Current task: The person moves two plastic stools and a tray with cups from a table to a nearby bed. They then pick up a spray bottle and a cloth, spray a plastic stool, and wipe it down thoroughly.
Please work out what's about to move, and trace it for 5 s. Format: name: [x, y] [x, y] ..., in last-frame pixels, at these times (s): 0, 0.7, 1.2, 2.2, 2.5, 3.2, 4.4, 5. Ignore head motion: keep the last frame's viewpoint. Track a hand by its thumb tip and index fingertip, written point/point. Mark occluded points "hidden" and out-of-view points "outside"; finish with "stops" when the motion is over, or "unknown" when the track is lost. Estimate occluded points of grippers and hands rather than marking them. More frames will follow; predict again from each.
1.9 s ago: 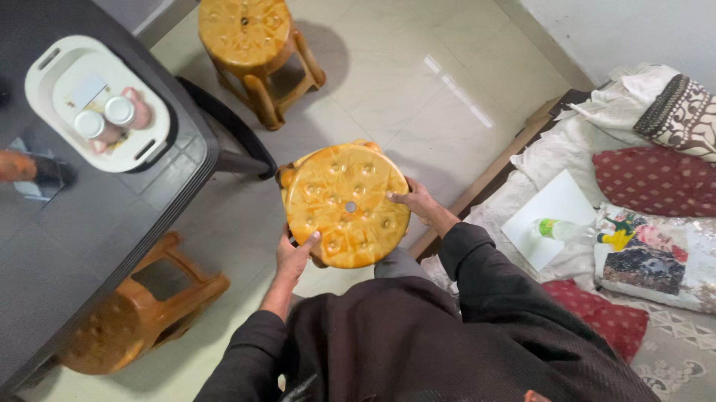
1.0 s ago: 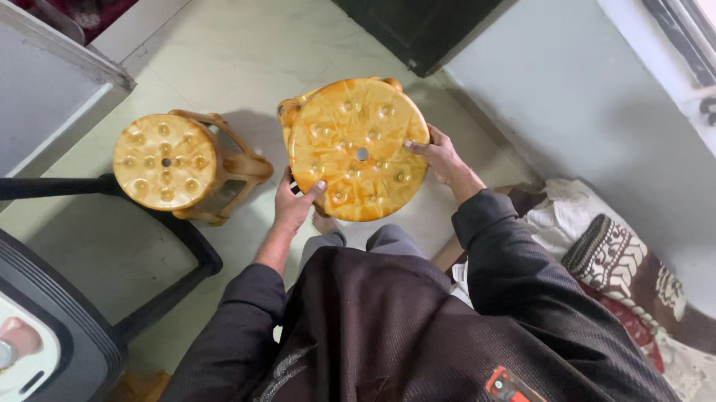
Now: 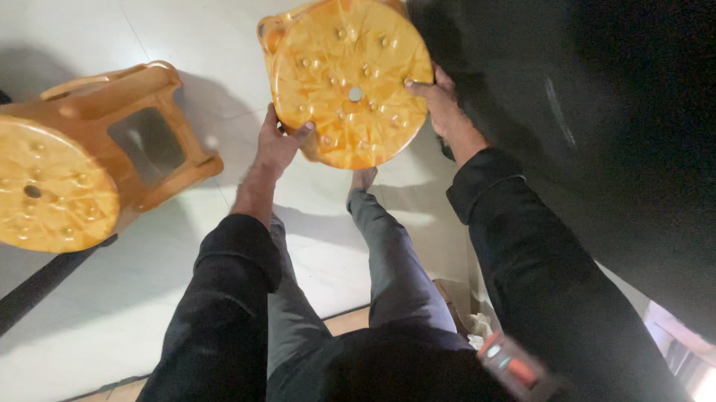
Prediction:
yellow plastic stool: [351, 85] [342, 96] outside stops
yellow plastic stool: [62, 179] [62, 179] [129, 199] outside outside [489, 70] outside outside
left hand: [311, 125]/[291, 103] [264, 151]/[217, 140] [108, 221]/[89, 224] [254, 337]/[225, 327] [340, 303]/[308, 290] [428, 118]/[392, 118] [444, 384]/[435, 373] outside
right hand: [408, 86]/[413, 61] [372, 79]/[403, 41] [219, 188]/[235, 155] [362, 285]/[361, 225] [432, 259]/[429, 204] [502, 68]/[493, 38] [460, 211]/[441, 174] [278, 289]/[263, 254]

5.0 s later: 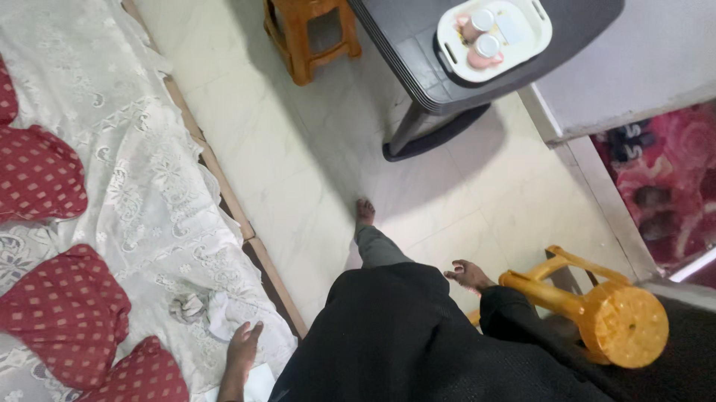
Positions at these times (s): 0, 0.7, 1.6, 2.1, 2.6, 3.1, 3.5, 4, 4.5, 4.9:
orange-yellow plastic stool: [311, 31] [311, 31] [311, 31] [311, 31] [311, 31] outside outside [378, 5] [401, 42] [432, 87]
left hand: [262, 319]/[250, 319] [227, 163]/[224, 176] outside outside outside outside outside outside [412, 7]/[424, 18] [448, 52]/[459, 62]
right hand: [441, 272]/[452, 261] [382, 99]/[394, 97] [364, 11]/[377, 26] [370, 17]/[377, 37] outside/[438, 11] outside outside/[429, 4] [363, 25]/[370, 56] [364, 73]/[366, 100] [395, 110]/[394, 131]

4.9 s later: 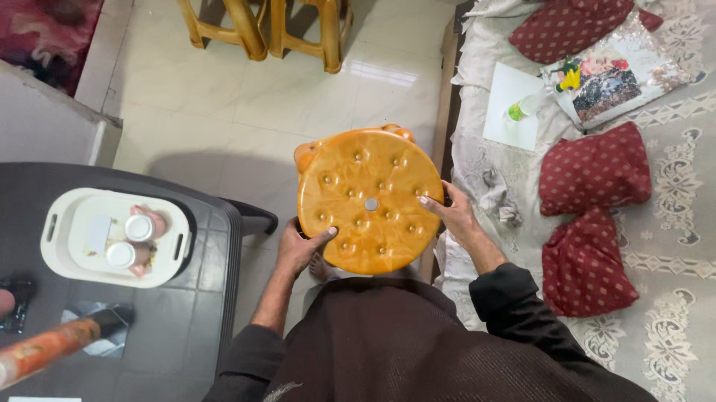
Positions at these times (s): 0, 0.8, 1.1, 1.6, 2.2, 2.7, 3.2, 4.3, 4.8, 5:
orange-yellow plastic stool: [370, 202] [297, 70] [286, 17] outside outside outside outside stops
left hand: [333, 230]/[317, 218] [226, 48]/[216, 47] outside outside outside outside outside [383, 223]/[389, 245] [317, 303]/[318, 317] [264, 327]/[263, 340]
right hand: [423, 201]/[428, 183] [325, 3]/outside outside outside outside outside outside [251, 159]/[229, 161] [223, 254]/[218, 251] [215, 265]/[210, 258]

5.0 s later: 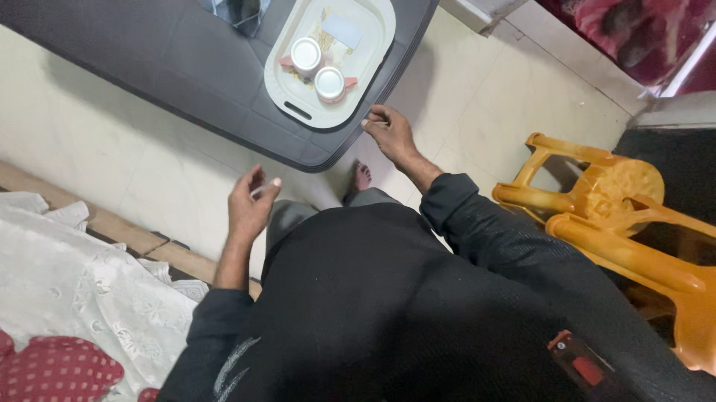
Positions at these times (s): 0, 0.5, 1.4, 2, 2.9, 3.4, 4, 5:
white tray with two pink cups: [330, 56] [363, 54] [400, 52] [415, 189] [458, 254] [477, 319] [445, 331] [398, 366]
crumpled white cloth: hidden hidden hidden [381, 378] [381, 378] [442, 369] [374, 363] outside
left hand: [277, 182]/[260, 166] [310, 75]/[308, 65] [330, 69]/[336, 55] [354, 174]/[363, 167] [426, 226]/[434, 224] [467, 286]/[474, 284] [460, 311]/[463, 309] [402, 297]/[417, 293]
right hand: [365, 124]/[373, 110] [393, 109]/[401, 102] [408, 126]/[421, 119] [393, 257]/[401, 251] [428, 316]/[433, 306] [436, 330]/[433, 359] [349, 361]/[355, 367] outside

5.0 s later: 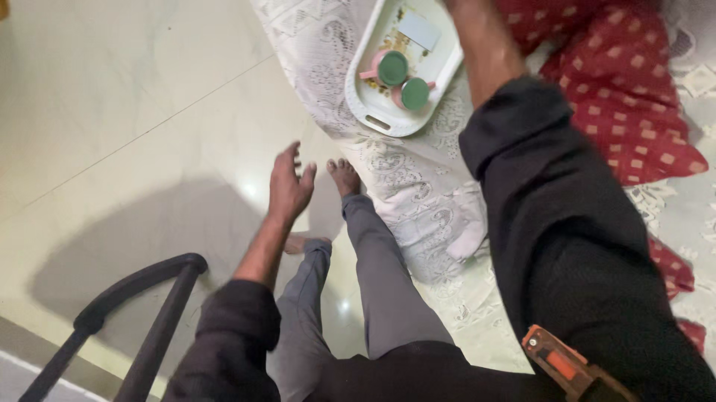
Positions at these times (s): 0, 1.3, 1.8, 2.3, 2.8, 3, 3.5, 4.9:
left hand: [312, 167]/[296, 143] outside outside outside outside outside outside outside
right hand: [420, 22]/outside outside outside outside outside outside outside unknown

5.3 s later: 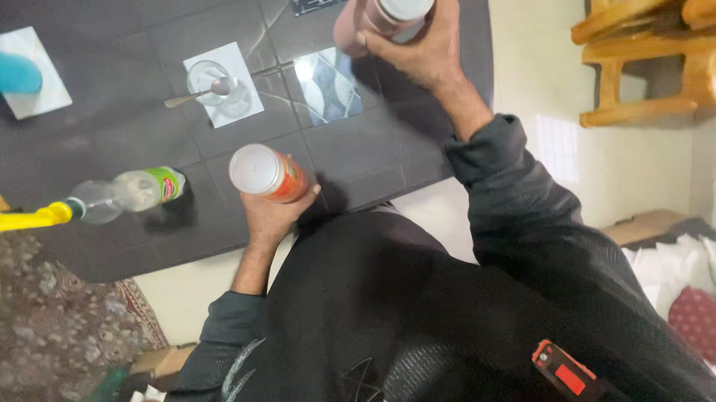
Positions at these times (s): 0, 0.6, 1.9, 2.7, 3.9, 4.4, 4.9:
tall orange bottle: [268, 175] [347, 270] outside outside outside outside hidden
pink flask with silver lid: [380, 20] outside outside outside outside outside hidden
left hand: [315, 188]/[286, 161] [355, 274]/[351, 237] [598, 314]/[620, 295] [646, 297]/[679, 294] [515, 282]/[526, 260] [507, 290]/[501, 263] [422, 317]/[396, 299]
right hand: [377, 57]/[410, 7] [431, 295]/[474, 274] [588, 341]/[608, 349] [664, 309]/[684, 323] [576, 321]/[602, 334] [577, 312]/[586, 301] [545, 253]/[546, 225]

